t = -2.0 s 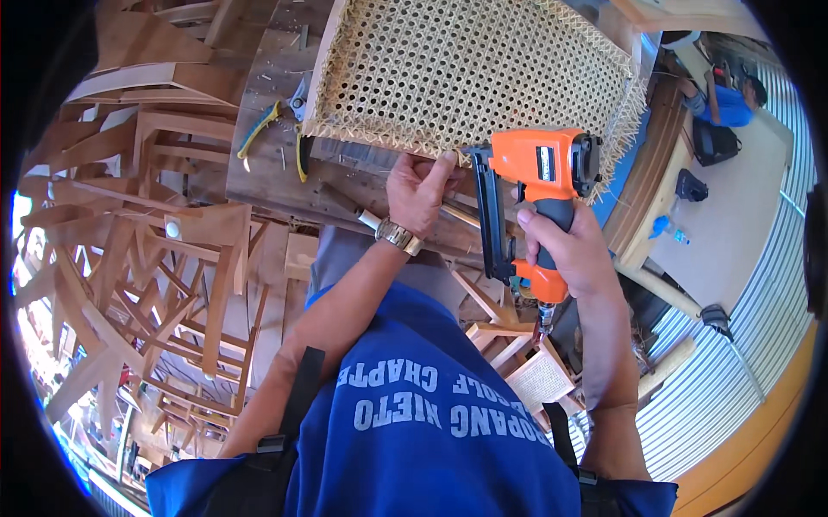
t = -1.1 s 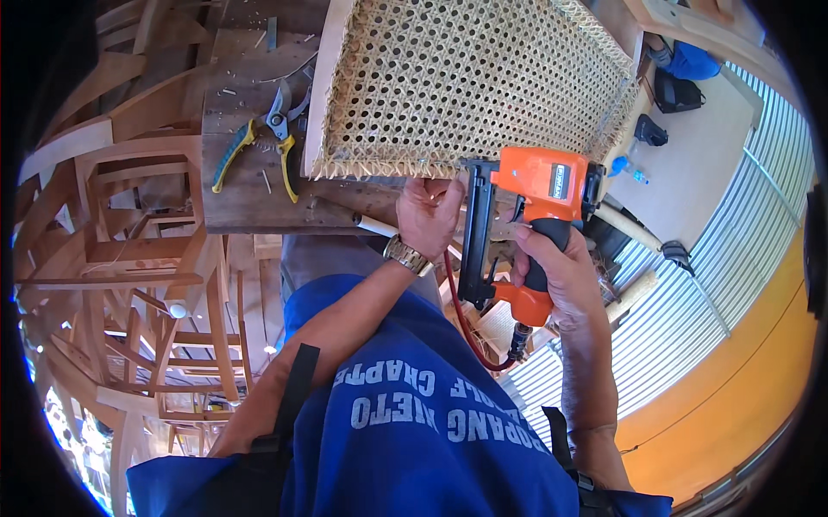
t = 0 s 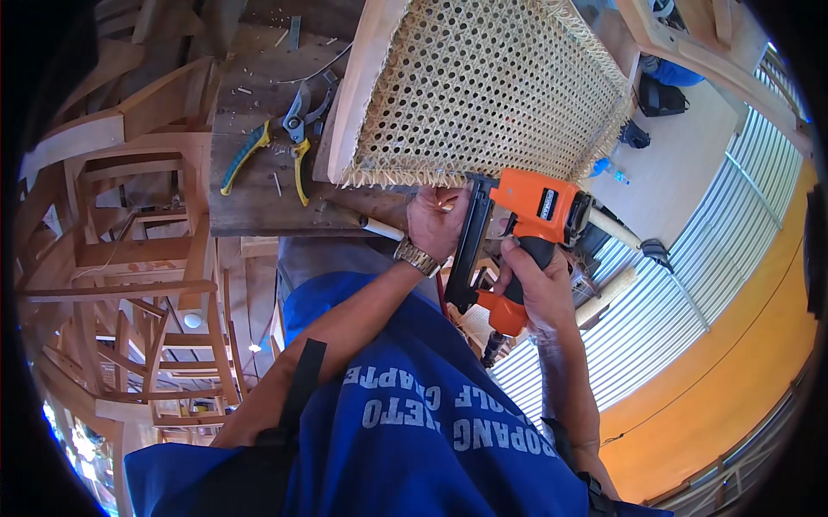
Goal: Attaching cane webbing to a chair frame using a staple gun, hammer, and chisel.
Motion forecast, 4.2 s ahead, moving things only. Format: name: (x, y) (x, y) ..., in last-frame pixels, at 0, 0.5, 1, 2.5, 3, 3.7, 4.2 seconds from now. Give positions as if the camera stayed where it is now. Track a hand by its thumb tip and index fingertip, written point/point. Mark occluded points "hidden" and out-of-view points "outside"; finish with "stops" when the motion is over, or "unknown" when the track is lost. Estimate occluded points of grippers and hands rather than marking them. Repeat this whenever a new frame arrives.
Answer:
orange pneumatic staple gun: (524, 237) (517, 241) (526, 241) (538, 287) (552, 270) (541, 259) (526, 236)
left hand: (467, 192)/(459, 199) (466, 189)/(457, 193) (466, 187)/(466, 192) (456, 230)/(451, 218) (440, 188)/(452, 169) (443, 182)/(457, 176) (429, 205)/(455, 182)
right hand: (506, 243)/(504, 243) (497, 246)/(496, 246) (508, 246)/(508, 242) (525, 291)/(526, 285) (548, 272)/(548, 265) (515, 273)/(522, 262) (502, 254)/(500, 250)

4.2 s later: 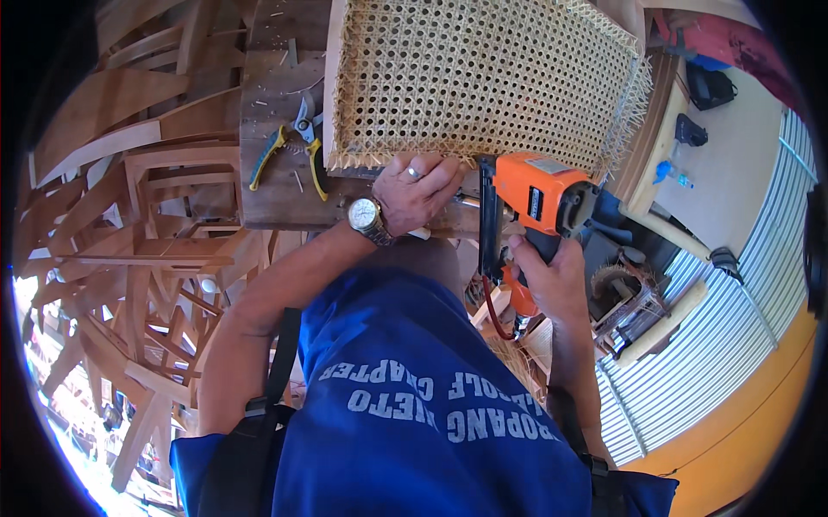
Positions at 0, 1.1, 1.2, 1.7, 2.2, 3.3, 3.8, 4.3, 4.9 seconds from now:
orange pneumatic staple gun: (533, 213) (512, 221) (526, 229) (658, 216) (661, 115) (653, 78) (653, 78) (653, 78) hidden
metal-shafted hammer: (468, 202) (468, 202) (468, 202) (468, 202) (468, 202) (468, 202) (485, 234) (501, 192) (486, 185)
left hand: (440, 195)/(462, 168) (438, 202)/(460, 181) (438, 201)/(460, 180) (431, 184)/(450, 168) (398, 203)/(392, 195) (264, 29)/(296, 40) (295, 17)/(336, 22) (305, 12)/(338, 16) (310, 11)/(347, 14)
right hand: (514, 240)/(515, 237) (493, 239)/(497, 236) (510, 245)/(514, 243) (653, 223)/(653, 206) (634, 121)/(655, 109) (564, 214)/(569, 205) (494, 250)/(497, 242) (506, 221)/(501, 227) (492, 212)/(490, 224)

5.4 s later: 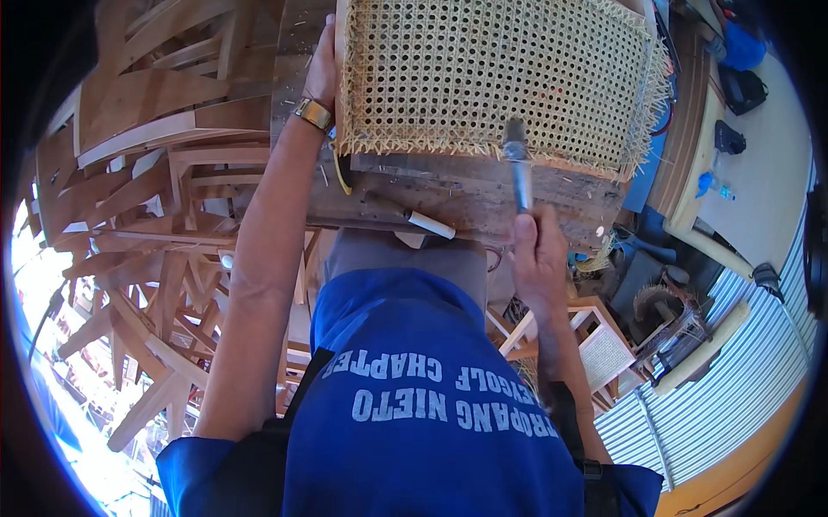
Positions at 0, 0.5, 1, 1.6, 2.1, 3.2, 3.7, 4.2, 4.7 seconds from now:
metal-shafted hammer: (521, 177) (517, 175) (504, 175) (511, 175) (537, 187) (530, 185) (511, 181) (517, 187) (496, 181)
left hand: (332, 20)/(368, 21) (334, 19)/(362, 16) (334, 19)/(363, 18) (336, 18)/(366, 18) (330, 22)/(362, 22) (351, 31)/(345, 13) (339, 20)/(371, 19) (349, 29)/(363, 23) (336, 25)/(370, 23)
right hand: (523, 217)/(519, 224) (526, 216)/(531, 194) (514, 220)/(519, 193) (519, 221)/(526, 192) (544, 225)/(551, 199) (541, 222)/(547, 195) (513, 219)/(519, 189) (516, 230)/(525, 199) (506, 218)/(510, 188)

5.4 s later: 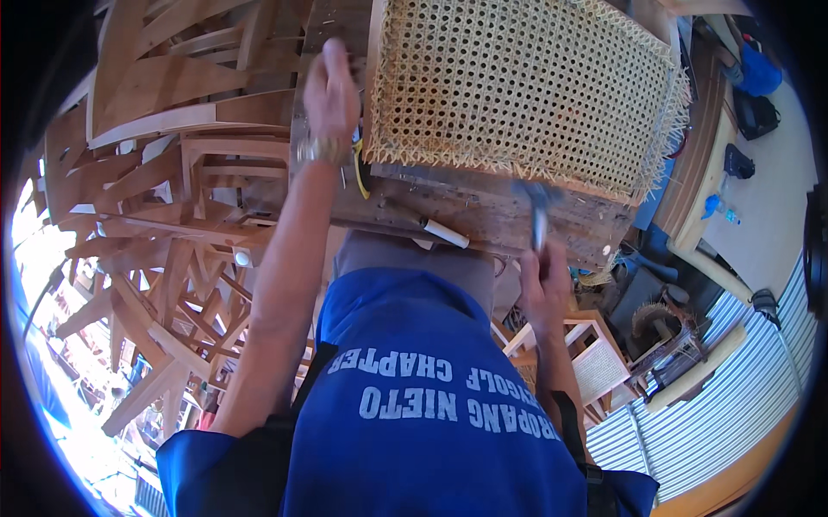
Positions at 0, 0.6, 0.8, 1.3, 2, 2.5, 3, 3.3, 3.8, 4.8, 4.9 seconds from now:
metal-shafted hammer: (538, 226) (503, 217) (509, 221) (525, 229) stops
left hand: (353, 45)/(363, 53) (467, 177)/(486, 152) (472, 179)/(486, 157) (531, 188)/(540, 167) (554, 187)/(573, 162) (553, 185)/(569, 157) (552, 188)/(578, 172) (554, 190)/(578, 178) (570, 193)/(581, 185) (618, 163)/(605, 109) (606, 122)/(588, 64)
right hand: (530, 257)/(532, 244) (514, 234)/(522, 221) (527, 238)/(535, 222) (586, 256)/(590, 247) (579, 241)/(585, 233) (575, 244)/(580, 237) (581, 245)/(585, 237) stops

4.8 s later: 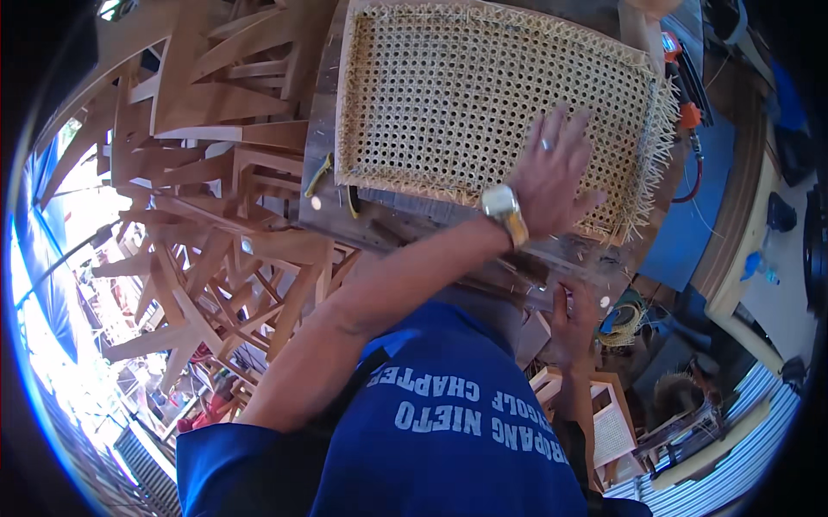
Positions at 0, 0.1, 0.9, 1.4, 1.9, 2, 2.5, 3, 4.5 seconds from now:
left hand: (596, 194)/(580, 134) (577, 148)/(552, 87) (571, 167)/(577, 106) (597, 172)/(605, 114) (567, 293)/(582, 238) (565, 300)/(582, 248) (573, 282)/(588, 232) (598, 236)/(598, 177) (427, 231)/(404, 238)
right hand: (560, 289)/(561, 284) (562, 288)/(563, 282) (546, 293)/(549, 288) (553, 295)/(557, 289) (643, 243)/(648, 235) (642, 226)/(651, 222) (641, 156)/(645, 174) (639, 152)/(636, 178) (578, 305)/(579, 297)

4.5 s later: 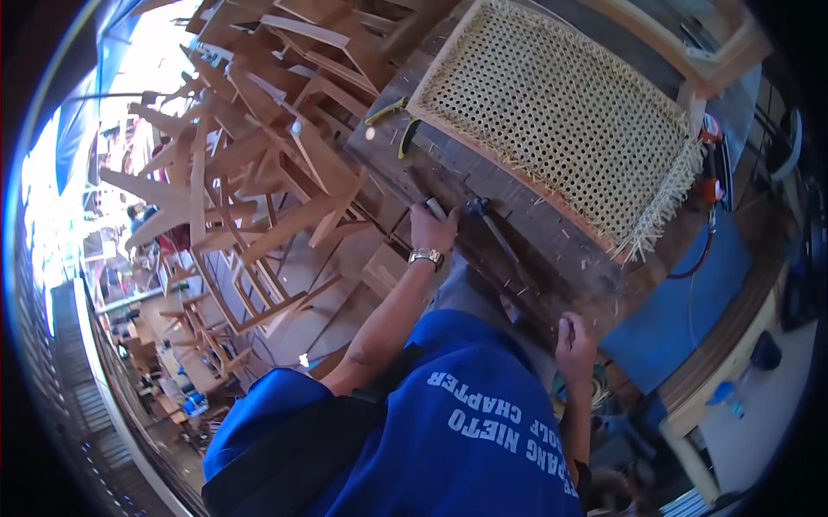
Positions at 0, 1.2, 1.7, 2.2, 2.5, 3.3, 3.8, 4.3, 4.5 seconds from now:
white-handled chisel: (430, 200) (385, 147) stops
black-handled screwdriver: (689, 196) (689, 196) (667, 209) (698, 284) (695, 260) (664, 231) (660, 240) (664, 241) (667, 239)
left hand: (451, 206)/(426, 206) (385, 176)/(369, 165) (510, 251)/(492, 234) (623, 260)/(621, 231) (628, 258)/(626, 231) (625, 253)/(625, 239) stops
right hand: (564, 322)/(566, 316) (668, 275)/(676, 269) (654, 225)/(659, 212) (693, 300)/(695, 292) (704, 273)/(707, 258) (678, 229)/(674, 224) (673, 251)/(670, 242) (674, 257)/(669, 245) (682, 254)/(674, 239)

